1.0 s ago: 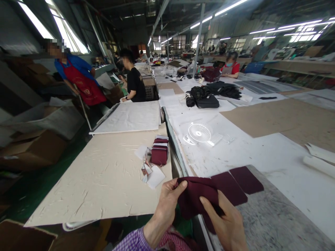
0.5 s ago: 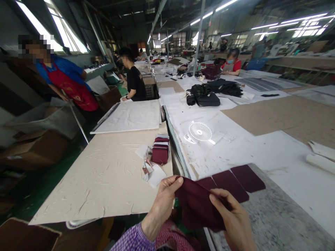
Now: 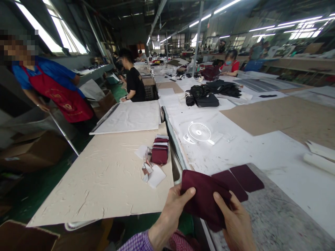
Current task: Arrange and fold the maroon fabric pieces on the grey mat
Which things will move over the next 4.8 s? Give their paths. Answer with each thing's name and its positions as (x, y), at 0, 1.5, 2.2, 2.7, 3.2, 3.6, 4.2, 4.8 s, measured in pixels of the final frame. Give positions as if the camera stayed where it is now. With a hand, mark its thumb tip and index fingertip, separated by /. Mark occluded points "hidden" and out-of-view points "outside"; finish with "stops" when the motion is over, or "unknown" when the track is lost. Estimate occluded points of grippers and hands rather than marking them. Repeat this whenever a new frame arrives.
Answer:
maroon fabric piece: (204, 197) (204, 204) (207, 210) (225, 233) (217, 213) (216, 212) (217, 214) (219, 215)
left hand: (194, 188)/(197, 185) (193, 186)/(197, 192) (199, 193)/(198, 191) (214, 226)/(209, 225) (204, 202)/(204, 208) (204, 204)/(202, 209) (207, 208)/(209, 198) (207, 209)/(208, 198)
right hand: (214, 192)/(216, 188) (215, 195)/(215, 196) (221, 198)/(219, 202) (233, 218)/(233, 222) (223, 199)/(225, 202) (221, 198)/(226, 202) (223, 198)/(230, 197) (224, 231)/(222, 226)

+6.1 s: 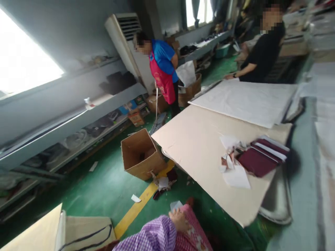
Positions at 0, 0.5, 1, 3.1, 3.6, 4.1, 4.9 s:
open brown cardboard box: (142, 154) (142, 154) (142, 154) (141, 152) (151, 161) stops
maroon fabric piece: hidden hidden hidden hidden hidden (146, 148) (123, 144)

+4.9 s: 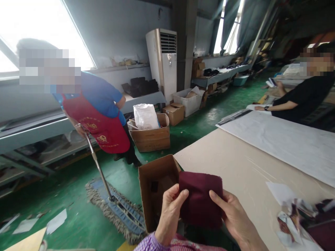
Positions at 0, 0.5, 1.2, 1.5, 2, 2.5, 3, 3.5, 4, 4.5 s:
maroon fabric piece: (200, 199) (208, 217) outside hidden hidden hidden hidden hidden hidden hidden
left hand: (189, 191)/(190, 186) (196, 196)/(198, 197) outside unknown
right hand: (214, 191)/(203, 186) (219, 210)/(216, 203) outside unknown

